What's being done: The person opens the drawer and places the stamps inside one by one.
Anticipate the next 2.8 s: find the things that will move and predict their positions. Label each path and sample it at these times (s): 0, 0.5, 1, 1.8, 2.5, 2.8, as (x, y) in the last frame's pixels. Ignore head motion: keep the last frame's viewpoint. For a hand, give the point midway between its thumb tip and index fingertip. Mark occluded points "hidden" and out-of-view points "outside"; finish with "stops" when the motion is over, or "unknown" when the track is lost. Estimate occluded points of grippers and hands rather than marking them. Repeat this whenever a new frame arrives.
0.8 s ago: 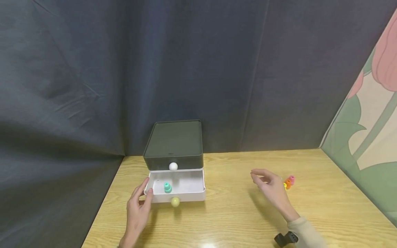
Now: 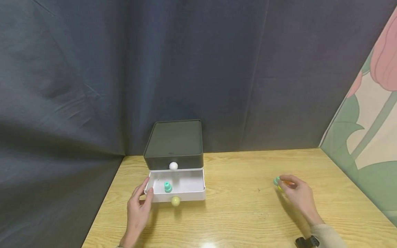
yellow stamp: (280, 189) (280, 189) (283, 187) (282, 185) (266, 178) (251, 174)
right hand: (283, 180) (287, 184) (288, 185) (287, 183) (271, 174) (257, 172)

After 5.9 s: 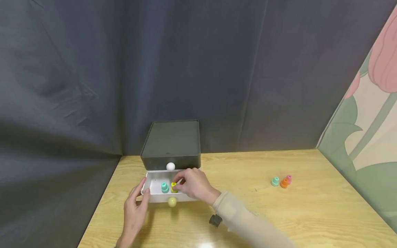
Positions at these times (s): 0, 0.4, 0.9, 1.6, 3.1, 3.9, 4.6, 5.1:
white drawer with yellow-green knob: (172, 190) (172, 190) (172, 190) (172, 190) (172, 190) (173, 190) (173, 184) (173, 181)
left hand: (152, 184) (151, 184) (151, 184) (151, 184) (172, 204) (177, 202) (177, 194) (178, 189)
right hand: (177, 187) (177, 188) (177, 187) (181, 181) (278, 187) (275, 192) stops

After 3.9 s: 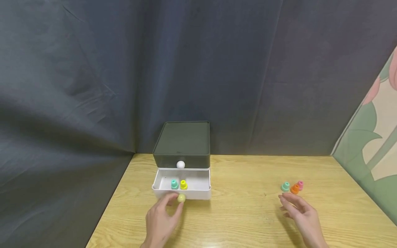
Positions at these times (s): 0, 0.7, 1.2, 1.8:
white drawer with yellow-green knob: (182, 187) (182, 182) (182, 179) (183, 177)
left hand: (185, 200) (185, 193) (186, 188) (187, 183)

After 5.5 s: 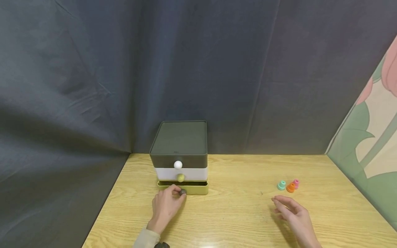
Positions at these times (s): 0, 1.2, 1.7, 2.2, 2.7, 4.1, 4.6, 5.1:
yellow-green drawer with dark knob: (182, 188) (182, 196) stops
pink stamp: (296, 183) (296, 183) (296, 183) (296, 183) (296, 183) (299, 180) (275, 180) (256, 186)
left hand: (188, 193) (187, 208) (182, 207) (166, 191) stops
right hand: (279, 199) (280, 199) (288, 197) (304, 185) (309, 182) (307, 178) (283, 178) (263, 185)

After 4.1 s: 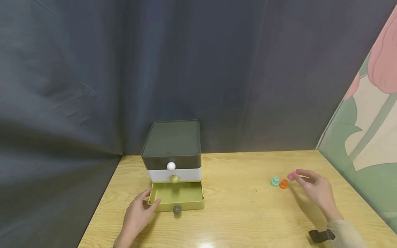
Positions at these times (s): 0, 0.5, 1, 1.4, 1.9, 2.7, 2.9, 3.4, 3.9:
pink stamp: (292, 176) (268, 177) (250, 184) (240, 186) (227, 188) (205, 189) (199, 189) (177, 193) (164, 197)
left hand: (160, 193) (160, 194) (160, 194) (159, 194) (159, 193) (159, 202) stops
right hand: (299, 173) (276, 175) (257, 183) (247, 184) (234, 186) (211, 188) (204, 188) (181, 192) (168, 195)

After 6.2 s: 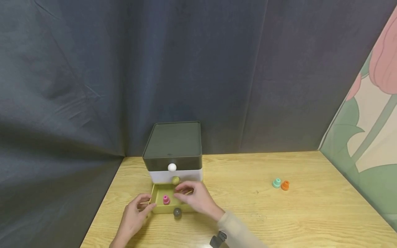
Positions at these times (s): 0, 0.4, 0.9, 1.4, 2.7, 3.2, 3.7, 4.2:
right hand: (179, 194) (191, 191) (212, 188) (238, 181) (291, 180) (291, 182) (290, 182) (293, 181)

